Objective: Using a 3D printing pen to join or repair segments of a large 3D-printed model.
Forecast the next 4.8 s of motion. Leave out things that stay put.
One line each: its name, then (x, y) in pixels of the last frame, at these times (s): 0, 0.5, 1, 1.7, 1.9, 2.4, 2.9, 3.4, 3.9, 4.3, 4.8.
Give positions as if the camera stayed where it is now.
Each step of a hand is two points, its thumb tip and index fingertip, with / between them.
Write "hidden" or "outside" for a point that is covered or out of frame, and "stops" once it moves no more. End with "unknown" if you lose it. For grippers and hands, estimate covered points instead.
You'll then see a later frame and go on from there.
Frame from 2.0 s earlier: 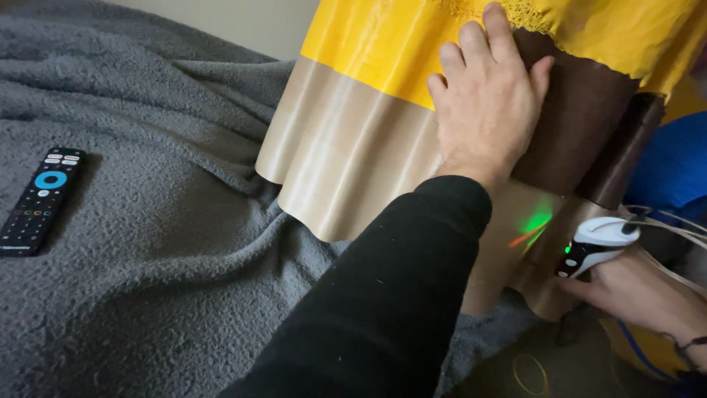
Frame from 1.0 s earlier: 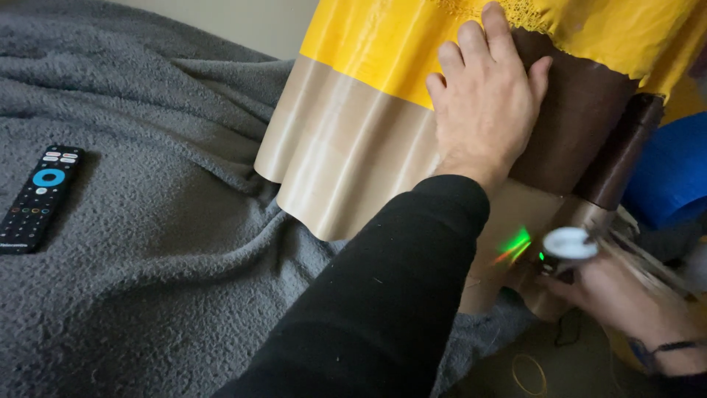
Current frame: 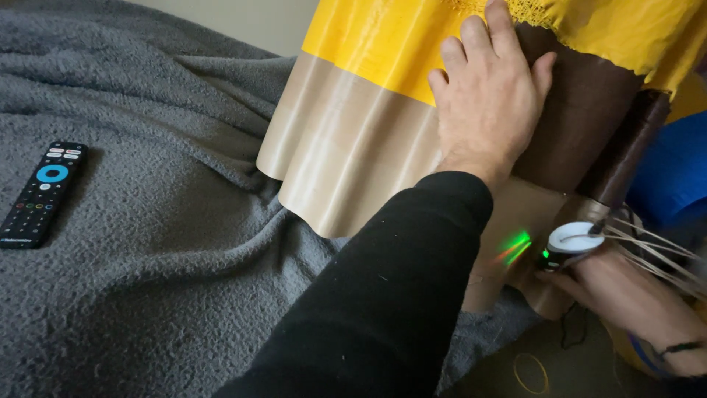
black and white 3D printing pen with filament: (568, 245) (623, 277) (610, 257) (571, 231) (582, 241) (624, 279) (617, 270) (583, 245) (581, 238) (615, 240) (629, 254)
left hand: (551, 59)/(492, 1) (552, 56)/outside (551, 56)/(492, 1) (550, 53)/outside (551, 53)/outside (552, 53)/(498, 7) (553, 51)/(496, 4) (553, 50)/(501, 23) (557, 79)/(526, 21) (510, 302)/(525, 270) (507, 317)/(529, 291)
right hand: (546, 279)/(556, 266) (572, 298)/(590, 301) (560, 289)/(582, 286) (537, 265)/(549, 252) (543, 273)/(557, 265) (555, 286)/(584, 284) (557, 287)/(589, 289) (545, 275)/(568, 272) (548, 270)/(559, 262) (560, 269)/(565, 255) (568, 285)/(571, 269)

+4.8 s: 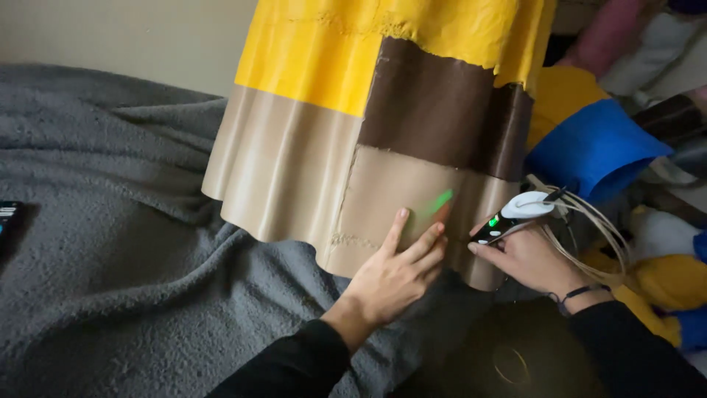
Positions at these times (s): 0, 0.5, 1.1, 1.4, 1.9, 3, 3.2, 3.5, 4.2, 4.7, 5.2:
black and white 3D printing pen with filament: (513, 214) (526, 229) (564, 255) (567, 268) (572, 277) (542, 289) (523, 286) (505, 281) (483, 274) (541, 281) (555, 286)
left hand: (422, 282)/(438, 258) (434, 298)/(432, 279) (437, 297)/(425, 282) (440, 295)/(430, 281) (456, 293)/(467, 264) (462, 289)/(462, 263) (460, 291)/(462, 262) (457, 296)/(456, 275) (453, 301)/(446, 293) (458, 289)/(463, 263) (460, 289)/(458, 268)
right hand: (474, 248)/(476, 236) (482, 261)/(484, 248) (495, 261)/(501, 253) (498, 262)/(503, 255) (502, 266)/(506, 256) (485, 263)/(495, 253) (479, 264)/(488, 252) (474, 263)/(481, 248) (474, 269)/(471, 243) (486, 267)/(491, 256) (494, 271)/(503, 257)

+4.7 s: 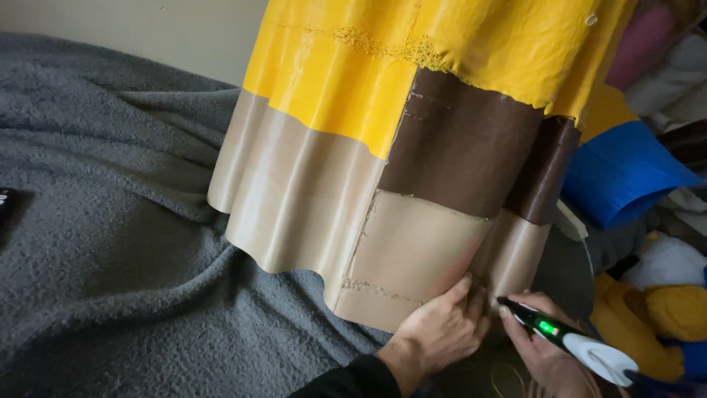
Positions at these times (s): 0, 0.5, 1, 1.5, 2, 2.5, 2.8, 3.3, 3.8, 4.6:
black and white 3D printing pen with filament: (566, 338) (579, 344) (558, 349) (570, 350) (575, 350) (533, 335) (512, 309) (528, 318) (559, 324) (592, 370)
left hand: (472, 337)/(480, 307) (475, 336)/(474, 311) (475, 337)/(480, 308) (476, 341)/(483, 317) (477, 341)/(482, 318) (472, 340)/(475, 310) (468, 346)/(460, 330) (471, 342)/(470, 314) (477, 345)/(480, 312) (485, 350)/(474, 322)
right hand: (504, 312)/(511, 300) (512, 315)/(523, 302) (501, 313)/(513, 299) (506, 314)/(517, 302) (510, 314)/(521, 301) (490, 306)/(499, 293) (482, 299)/(488, 287) (490, 297)/(499, 289) (501, 300)/(506, 296) (541, 328)/(545, 322)

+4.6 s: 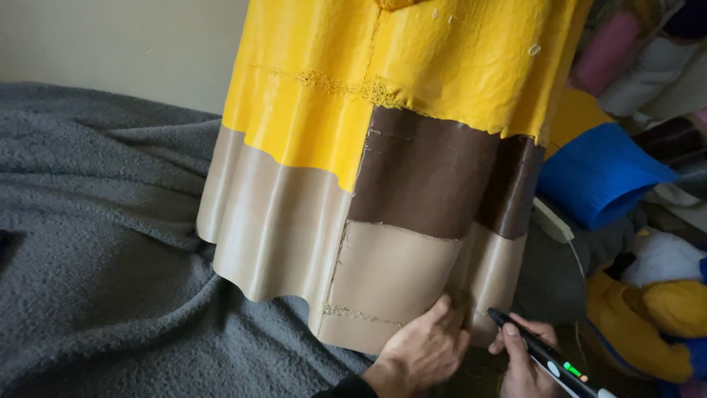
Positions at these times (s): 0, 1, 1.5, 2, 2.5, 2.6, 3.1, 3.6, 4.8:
black and white 3D printing pen with filament: (558, 364) (551, 362) (544, 363) (537, 371) (532, 366) (530, 360) (528, 327) (510, 274) (504, 302)
left hand: (457, 353)/(447, 327) (455, 347)/(451, 318) (456, 350)/(453, 317) (431, 215)/(412, 107) (441, 231)/(414, 140) (441, 236)/(414, 142) (433, 243)/(404, 140) stops
right hand: (511, 328)/(515, 322) (505, 325)/(510, 319) (496, 326)/(503, 319) (493, 331)/(502, 326) (484, 320)/(499, 316) (484, 316)/(498, 311) (478, 309)/(490, 295) (478, 288)/(485, 273) (473, 306)/(472, 282)

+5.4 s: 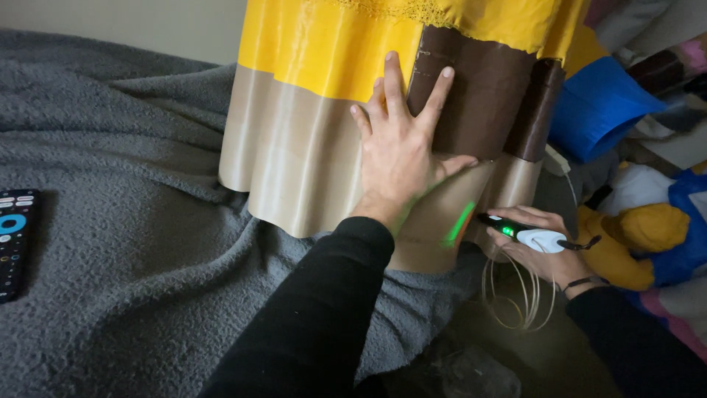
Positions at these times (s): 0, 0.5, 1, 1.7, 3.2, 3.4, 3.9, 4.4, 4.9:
black and white 3D printing pen with filament: (523, 233) (523, 235) (508, 209) (504, 193) (491, 198) (493, 197) (508, 198) (481, 207) (478, 211)
right hand: (490, 238)/(489, 213) (491, 237)/(489, 214) (486, 224)/(496, 213) (487, 219)/(493, 203) (483, 225)/(488, 209) (484, 223)/(488, 210) (487, 221)/(498, 210) (484, 228)/(485, 217) (485, 235)/(484, 220)

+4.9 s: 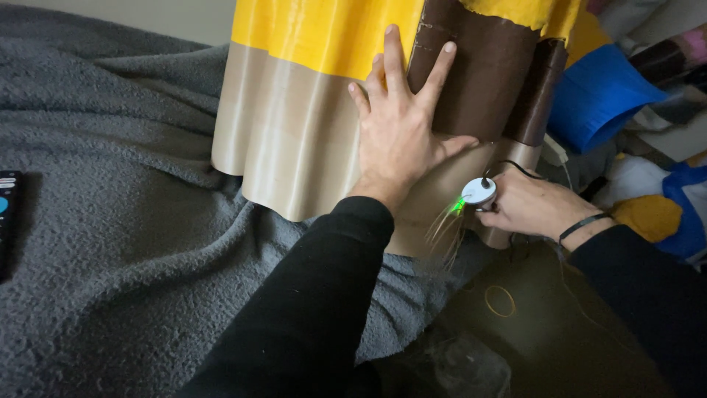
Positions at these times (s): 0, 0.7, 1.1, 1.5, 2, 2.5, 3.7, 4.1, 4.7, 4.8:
black and white 3D printing pen with filament: (477, 195) (494, 183) (499, 176) (493, 172) (489, 173) (495, 173) (489, 176) (492, 179) (516, 184) (518, 187)
right hand: (485, 220)/(484, 205) (487, 208)/(488, 197) (487, 206)/(494, 192) stops

